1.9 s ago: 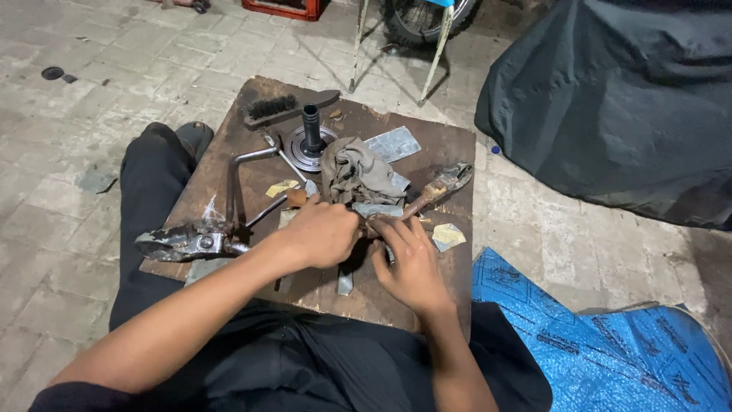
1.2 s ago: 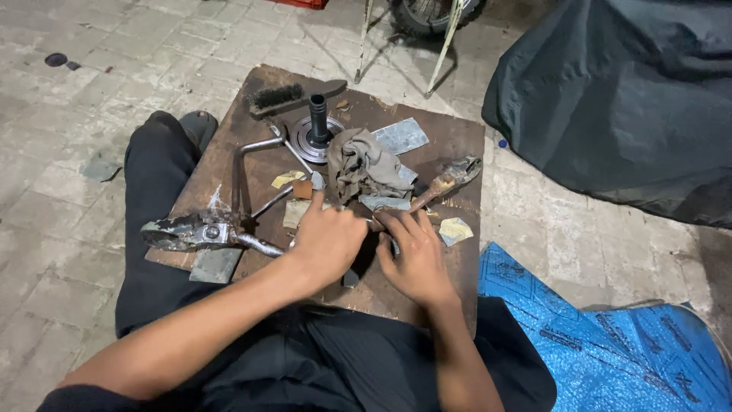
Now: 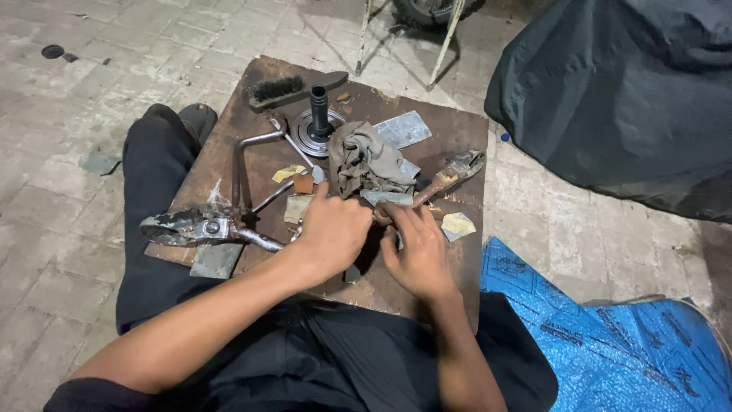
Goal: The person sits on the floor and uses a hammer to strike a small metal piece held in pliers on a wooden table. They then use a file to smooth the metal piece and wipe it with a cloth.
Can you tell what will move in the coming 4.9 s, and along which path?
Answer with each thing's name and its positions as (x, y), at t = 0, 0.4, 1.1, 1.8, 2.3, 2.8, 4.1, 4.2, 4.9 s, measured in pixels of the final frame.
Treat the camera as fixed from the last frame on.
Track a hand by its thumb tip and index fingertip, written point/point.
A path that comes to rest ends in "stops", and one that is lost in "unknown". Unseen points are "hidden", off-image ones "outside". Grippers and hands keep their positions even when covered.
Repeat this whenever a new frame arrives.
rusty metal footpeg bar with bent lever: (373, 219) (364, 224) (356, 225) (354, 228) (351, 227) (356, 231) (352, 226) (352, 226) (345, 229)
small dark brown sandpaper piece: hidden hidden hidden hidden hidden hidden (378, 235) (379, 234) (395, 208)
left hand: (357, 224)/(347, 233) (362, 231)/(364, 231) (359, 232)/(363, 216) (362, 224)/(360, 224) (372, 228)/(369, 233) (348, 231)/(340, 228) (364, 253)/(371, 212) (364, 254)/(371, 213) (310, 260)/(297, 212)
right hand: (390, 231)/(380, 207) (393, 234)/(379, 206) (391, 234)/(382, 212) (391, 233)/(384, 213) (392, 240)/(378, 207) (389, 235)/(380, 209) (370, 246)/(367, 238) (370, 245)/(366, 238) (383, 227)/(379, 225)

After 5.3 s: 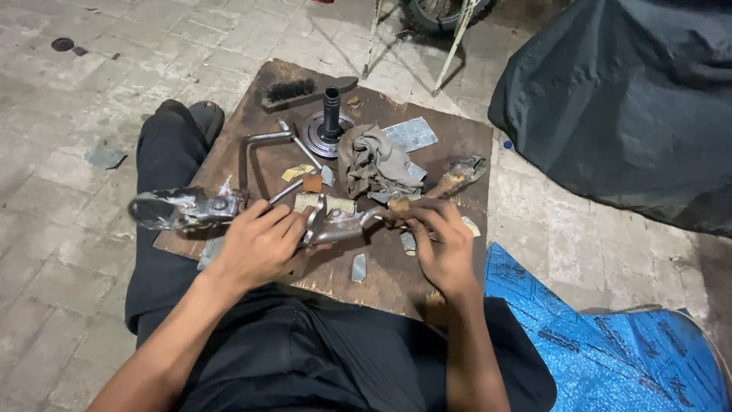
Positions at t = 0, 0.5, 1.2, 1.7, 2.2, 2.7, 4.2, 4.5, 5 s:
rusty metal footpeg bar with bent lever: (361, 221) (388, 167) (359, 124) (355, 164) (347, 174) (348, 165) (338, 167) (335, 164) (334, 161)
small dark brown sandpaper piece: (421, 206) (472, 185) (457, 209) (480, 211) (486, 188) (483, 160) (356, 155) hidden hidden
left hand: (310, 236)/(305, 215) (348, 178)/(314, 145) (294, 76)/(244, 69) (322, 121)/(290, 152) (304, 159)/(282, 196) (308, 155)/(285, 195) (332, 169)/(313, 160) stops
right hand: (409, 218)/(402, 216) (443, 206)/(435, 206) (443, 220)/(444, 216) (471, 217)/(464, 218) (474, 189)/(471, 189) (470, 166)/(469, 167) (349, 172)/(349, 161) (346, 169)/(344, 157) (342, 165)/(343, 156)

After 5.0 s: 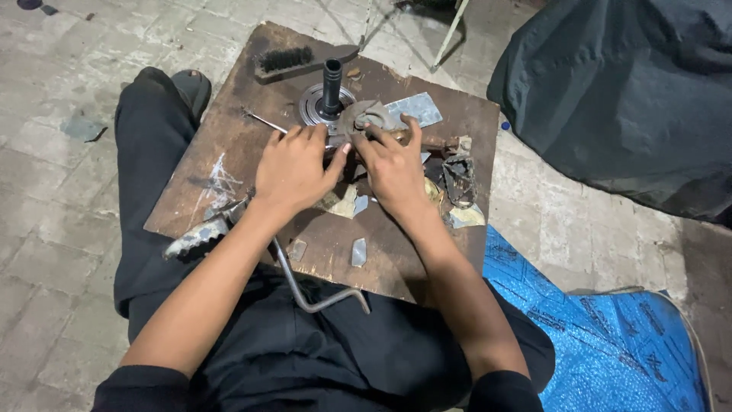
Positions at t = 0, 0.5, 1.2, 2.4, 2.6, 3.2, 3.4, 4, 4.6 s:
rusty metal footpeg bar with bent lever: (345, 142) (342, 144) (342, 142) (342, 140) (343, 140) (360, 149) (350, 158) (358, 157) (359, 156)
left hand: (343, 150)/(320, 141) (342, 152)/(322, 140) (343, 152)/(325, 137) (343, 149)/(323, 141) (342, 150)/(323, 139) (350, 152)/(333, 143) (406, 155)/(398, 131) (420, 138)/(418, 137) (415, 134)/(410, 135)
right hand: (353, 147)/(354, 137) (348, 151)/(351, 138) (360, 144)/(350, 120) (367, 145)/(354, 134) (364, 145)/(353, 134) (352, 244)/(344, 229) (294, 283)/(311, 236) (303, 280)/(306, 250) (297, 279)/(300, 256)

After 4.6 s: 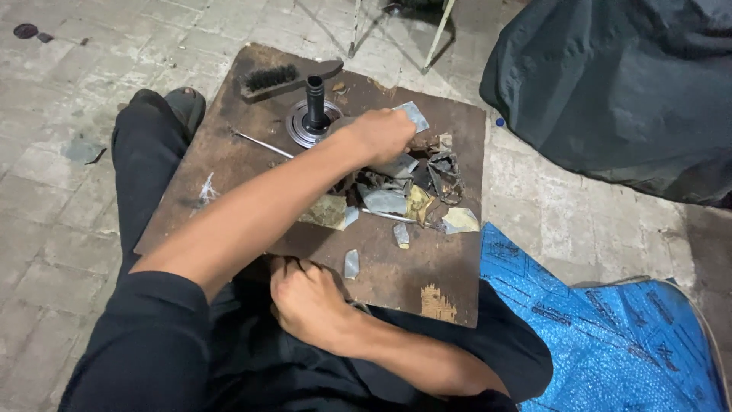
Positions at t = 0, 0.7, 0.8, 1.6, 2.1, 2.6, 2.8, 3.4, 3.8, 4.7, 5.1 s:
rusty metal footpeg bar with bent lever: (339, 167) (327, 178) (328, 176) (340, 124) (261, 154) (283, 208) (279, 207) (287, 215) (279, 225) (365, 226) (366, 219)
left hand: (395, 141)/(391, 142) (392, 153)/(390, 155) (391, 155)/(391, 157) (418, 69)/(427, 76) (220, 31)/(217, 45) (220, 142)/(218, 154) (225, 143)/(214, 151) (217, 148)/(211, 160) (201, 174)/(201, 186) (287, 258)/(289, 259) (318, 240)/(304, 228)
right hand: (280, 295)/(283, 271) (270, 307)/(253, 263) (273, 313)/(252, 264) (365, 309)/(335, 264) (435, 180)/(430, 157) (419, 177)/(415, 164) (413, 180)/(413, 165) (380, 210)/(404, 212) (384, 198)/(402, 208) (427, 150)/(440, 148) (427, 138)/(433, 140)

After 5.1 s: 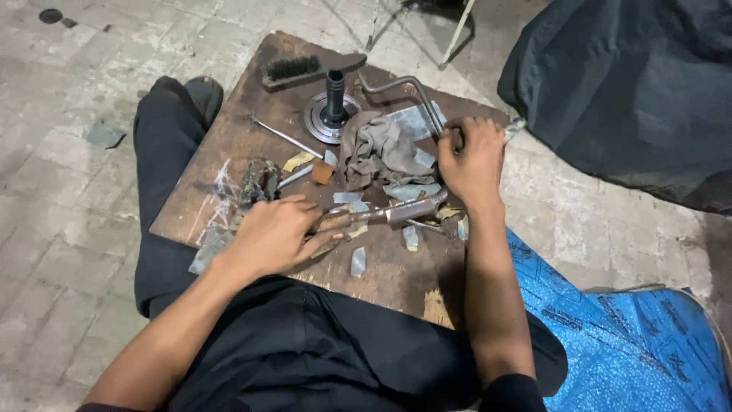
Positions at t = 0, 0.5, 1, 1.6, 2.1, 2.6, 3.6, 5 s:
small dark brown sandpaper piece: (457, 133) (436, 144) (353, 193) hidden hidden hidden hidden hidden
left hand: (332, 233)/(318, 221) (329, 232)/(312, 223) (327, 236)/(305, 223) (331, 233)/(306, 223) (330, 232)/(312, 214) (330, 232)/(311, 216) (335, 233)/(304, 224) (325, 233)/(316, 202)
right hand: (444, 133)/(450, 136) (447, 166)/(427, 140) (356, 215)/(340, 187) (375, 226)/(342, 188) (352, 223)/(357, 215) (356, 222)/(351, 210) (366, 217)/(356, 222) (360, 218)/(375, 226)

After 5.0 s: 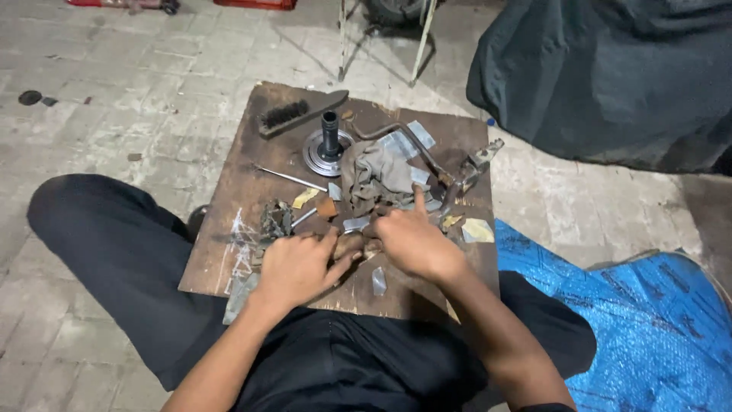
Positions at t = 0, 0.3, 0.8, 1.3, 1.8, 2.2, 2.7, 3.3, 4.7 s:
left hand: (349, 260)/(333, 232) (351, 258)/(334, 230) (361, 280)/(342, 235) (362, 280)/(338, 233) (358, 281)/(343, 235) (354, 281)/(339, 236) (357, 236)/(346, 226) (359, 236)/(344, 213) (335, 339)/(326, 342)
right hand: (376, 240)/(390, 245) (381, 243)/(369, 230) (372, 243)/(368, 230) (377, 238)/(366, 228) (374, 240)/(372, 231) (373, 240)/(368, 231) (366, 243)/(371, 241) (370, 237)/(368, 229) (369, 237)/(371, 225)

